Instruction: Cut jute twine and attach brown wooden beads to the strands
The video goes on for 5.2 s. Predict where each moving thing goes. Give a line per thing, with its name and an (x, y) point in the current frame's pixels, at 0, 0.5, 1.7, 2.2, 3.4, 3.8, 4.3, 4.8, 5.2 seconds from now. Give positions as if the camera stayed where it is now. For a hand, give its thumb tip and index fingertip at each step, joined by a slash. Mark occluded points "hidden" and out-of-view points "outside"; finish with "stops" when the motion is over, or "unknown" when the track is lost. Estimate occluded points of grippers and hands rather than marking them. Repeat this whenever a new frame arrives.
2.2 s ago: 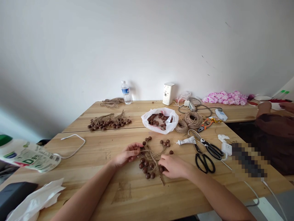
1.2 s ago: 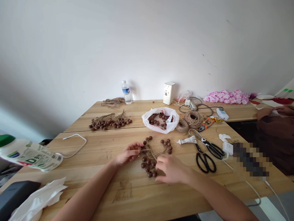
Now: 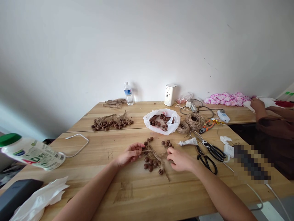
right hand: (173, 163)/(170, 163) (163, 174)/(158, 171) (155, 164)/(153, 158) (155, 165)/(152, 164) (165, 166)/(163, 166) (161, 166)/(156, 164) (165, 165)/(160, 162) (169, 157)/(166, 155) (165, 160)/(162, 159)

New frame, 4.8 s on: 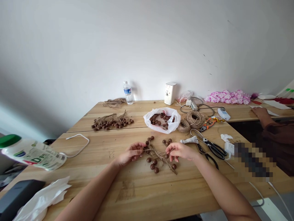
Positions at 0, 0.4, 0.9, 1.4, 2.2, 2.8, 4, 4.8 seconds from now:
right hand: (170, 155)/(167, 153) (167, 159)/(164, 157) (164, 165)/(159, 163) (170, 166)/(164, 166) (161, 169)/(156, 166) (167, 162)/(163, 160) (159, 167)/(155, 161) (169, 169)/(161, 169)

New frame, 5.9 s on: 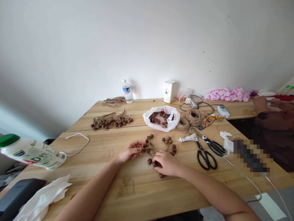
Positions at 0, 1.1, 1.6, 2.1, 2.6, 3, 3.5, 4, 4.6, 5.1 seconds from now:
left hand: (142, 149)/(145, 144) (142, 149)/(145, 144) (142, 148)/(145, 144) (142, 148)/(145, 144) (142, 149)/(145, 144) (142, 149)/(145, 144) (142, 149)/(144, 144) (150, 172)/(155, 161) (145, 152)/(145, 150) (146, 156)/(146, 152)
right hand: (155, 168)/(153, 164) (169, 159)/(166, 156) (152, 168)/(149, 163) (158, 164)/(152, 163) (158, 170)/(153, 170) (162, 171)/(157, 169) (166, 160)/(158, 164) (166, 157)/(160, 162) stops

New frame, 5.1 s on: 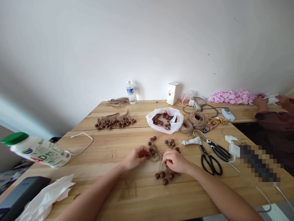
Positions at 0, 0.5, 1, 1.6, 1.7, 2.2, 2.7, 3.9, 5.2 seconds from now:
left hand: (149, 159)/(149, 154) (152, 167)/(153, 159) (152, 163)/(151, 166) (148, 158)/(152, 155) (148, 157)/(151, 154) (149, 167)/(143, 171) (150, 158)/(155, 155) (148, 154)/(150, 151) (142, 155)/(139, 161)

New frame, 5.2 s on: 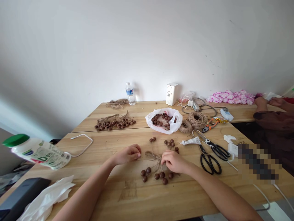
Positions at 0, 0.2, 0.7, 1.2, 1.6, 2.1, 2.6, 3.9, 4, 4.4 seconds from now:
bunch of jute strands with brown beads: (161, 160) (161, 160) (161, 160) (161, 159) (160, 159) (160, 159) (159, 159) (160, 161) (161, 160) (153, 143)
left hand: (142, 155)/(138, 161) (141, 154)/(139, 160) (140, 144)/(142, 144) (141, 142)/(142, 144) (141, 143)/(142, 146) (141, 144)/(142, 147) (146, 149)/(146, 146) (129, 134)/(139, 139) (128, 134)/(139, 139) (132, 135)/(139, 139)
right hand: (167, 161)/(162, 167) (167, 160)/(162, 166) (165, 148)/(159, 149) (156, 141)/(152, 140) (164, 147)/(161, 148) (156, 140)/(151, 140) (149, 148)/(144, 147) (152, 159)/(150, 152) (152, 156)/(151, 152) (156, 128)/(157, 127)

